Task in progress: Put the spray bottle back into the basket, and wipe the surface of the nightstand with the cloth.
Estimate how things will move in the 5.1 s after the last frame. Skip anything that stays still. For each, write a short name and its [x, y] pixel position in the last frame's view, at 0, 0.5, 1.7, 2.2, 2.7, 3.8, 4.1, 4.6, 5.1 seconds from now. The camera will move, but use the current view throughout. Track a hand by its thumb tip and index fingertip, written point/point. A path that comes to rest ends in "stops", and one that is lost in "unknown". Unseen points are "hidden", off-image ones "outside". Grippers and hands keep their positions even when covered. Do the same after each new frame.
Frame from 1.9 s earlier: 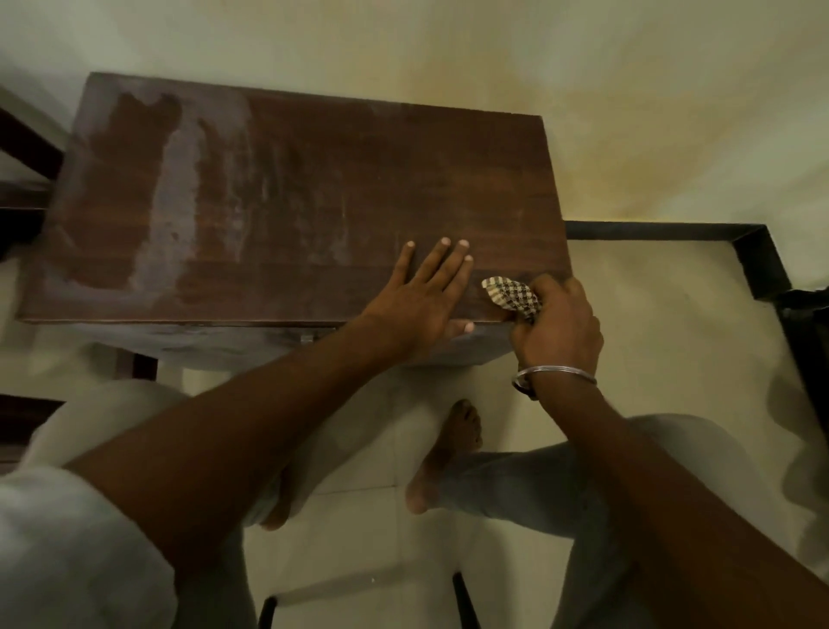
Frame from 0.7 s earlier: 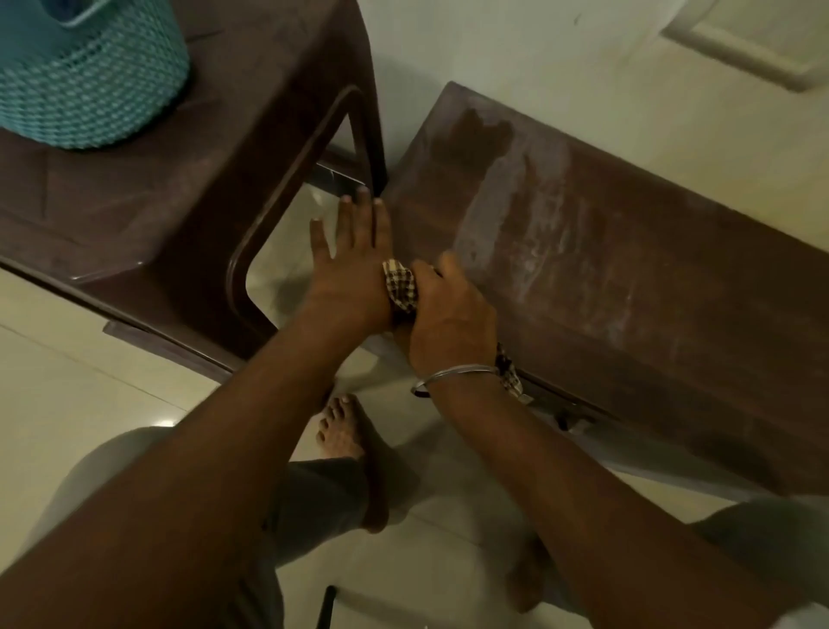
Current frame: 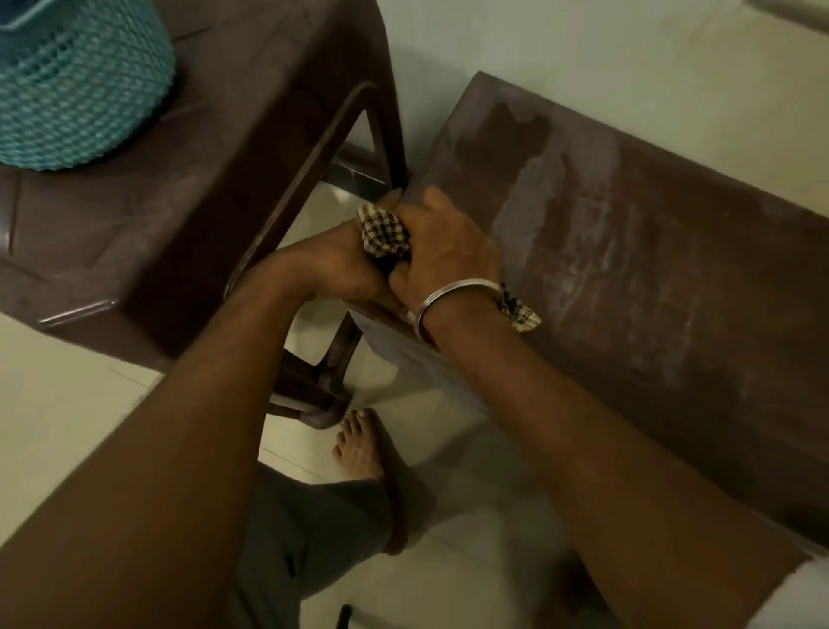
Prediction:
checkered cloth: [386, 236] [545, 218] [663, 153] [454, 199] [637, 260] [703, 272] [786, 197] [641, 143] [455, 70]
left hand: [404, 315]/[425, 264] [454, 110]/[475, 125] [553, 143]/[541, 114] [468, 195]/[444, 138] [600, 269]/[597, 222] [729, 283]/[714, 225] [751, 219]/[741, 194] [564, 133]/[561, 95] [440, 102]/[453, 134]
right hand: [398, 254]/[388, 215] [448, 137]/[448, 118] [673, 179]/[681, 166] [471, 235]/[475, 210] [640, 284]/[659, 263] [702, 289]/[702, 277] [779, 221]/[790, 207] [646, 169]/[658, 154] [465, 87]/[470, 77]

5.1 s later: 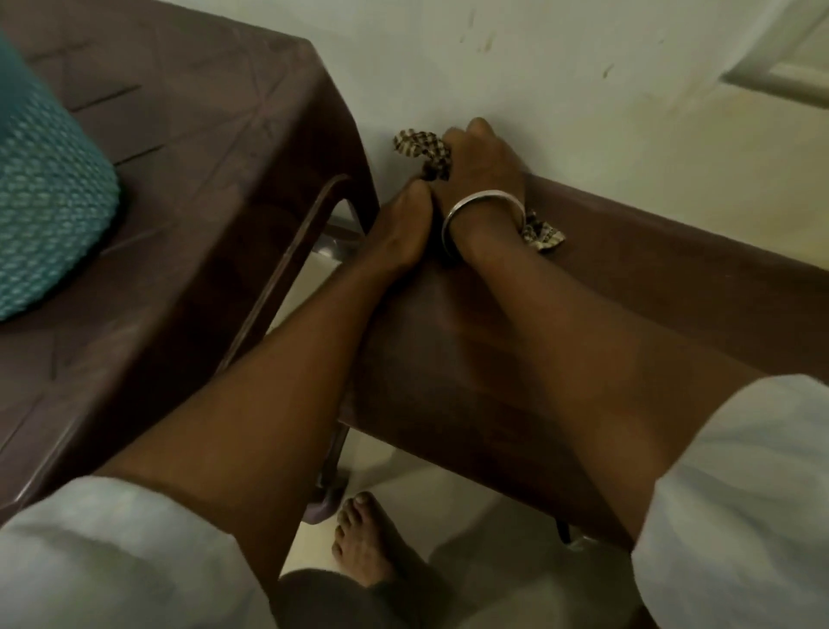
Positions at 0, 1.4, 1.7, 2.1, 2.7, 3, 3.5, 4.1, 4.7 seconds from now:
checkered cloth: [430, 152] outside [677, 617] [673, 612] [675, 615] [680, 606] [645, 600] [678, 606] [680, 602]
left hand: [418, 184]/[435, 213] [656, 592]/[671, 484] outside/[696, 585] outside/[706, 592] [570, 595]/[669, 581] [573, 594]/[670, 579] [542, 583]/[629, 565] [542, 599]/[627, 564] [533, 595]/[625, 571]
right hand: [442, 167]/[447, 156] outside/[731, 628] [668, 623]/[693, 611] [673, 617]/[686, 601] [670, 613]/[672, 609] [666, 595]/[677, 605] [632, 585]/[643, 591] [651, 580]/[674, 597] [648, 578]/[675, 589]

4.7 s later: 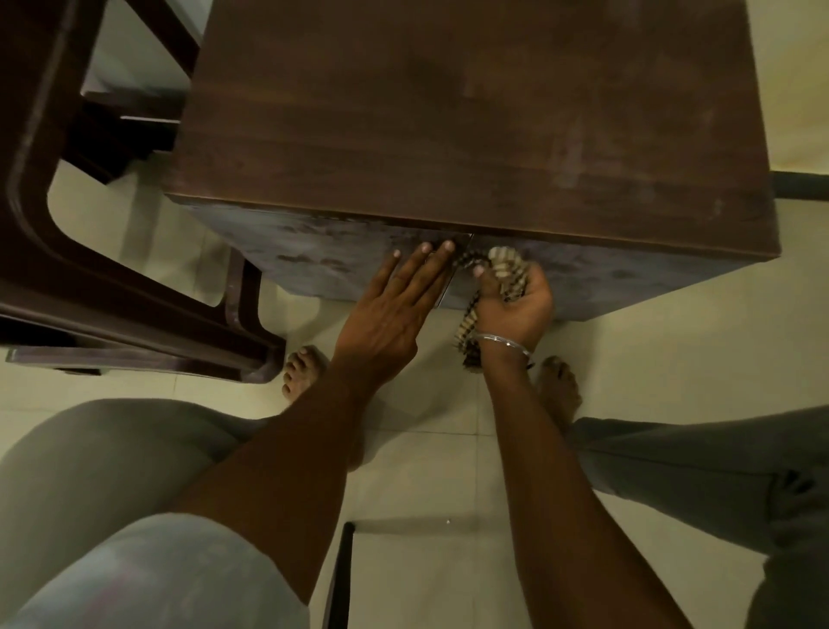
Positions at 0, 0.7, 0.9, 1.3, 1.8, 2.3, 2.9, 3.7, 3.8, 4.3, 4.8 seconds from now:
checkered cloth: [503, 275] [491, 283] [488, 309] [450, 272] [451, 269] [440, 284] [438, 270] [436, 280] [443, 266] [437, 281] [439, 277]
left hand: [402, 312]/[449, 256] [386, 317]/[428, 256] [370, 319]/[407, 254] [379, 321]/[402, 258] [423, 311]/[405, 258] [385, 315]/[395, 253] [414, 309]/[398, 257] [383, 241]/[389, 203] [385, 243]/[391, 201] [387, 243]/[391, 202] [387, 238]/[390, 210]
right hand: [480, 270]/[497, 267] [479, 286]/[488, 270] [461, 300]/[481, 305] [426, 260]/[453, 258] [426, 259]/[450, 255] [431, 283]/[439, 269] [430, 275]/[444, 260] [427, 281]/[441, 259] [429, 270]/[447, 252] [430, 284]/[440, 258] [423, 277]/[436, 261]

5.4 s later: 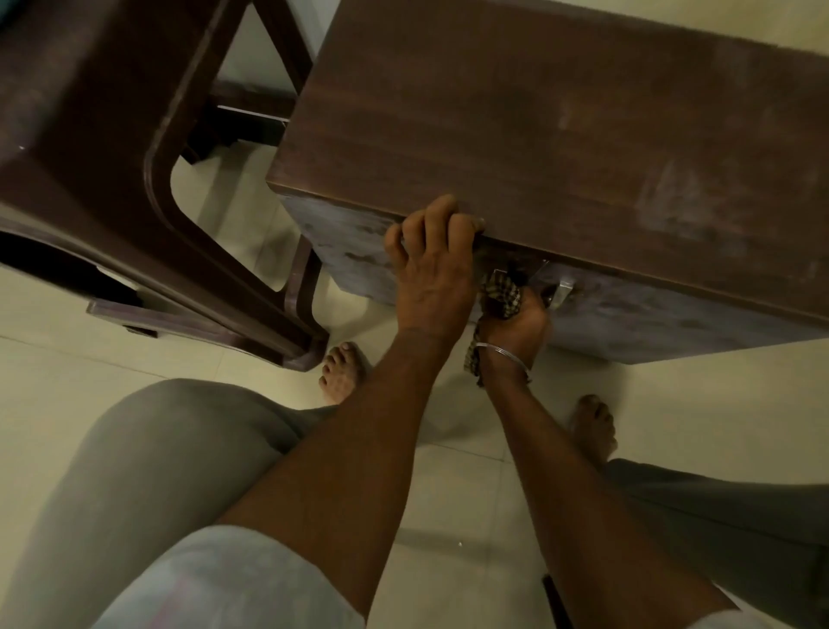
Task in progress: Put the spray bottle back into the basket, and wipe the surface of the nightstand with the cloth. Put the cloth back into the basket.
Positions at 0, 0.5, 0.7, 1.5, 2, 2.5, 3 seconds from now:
checkered cloth: [501, 296] [502, 297] [501, 305] [523, 140] hidden hidden hidden
left hand: [462, 249]/[468, 231] [464, 242]/[465, 233] [459, 247]/[466, 230] [397, 150]/[400, 91] unknown
right hand: [486, 294]/[495, 282] [486, 296]/[496, 294] [480, 304]/[491, 305] [529, 84]/[560, 19] unknown

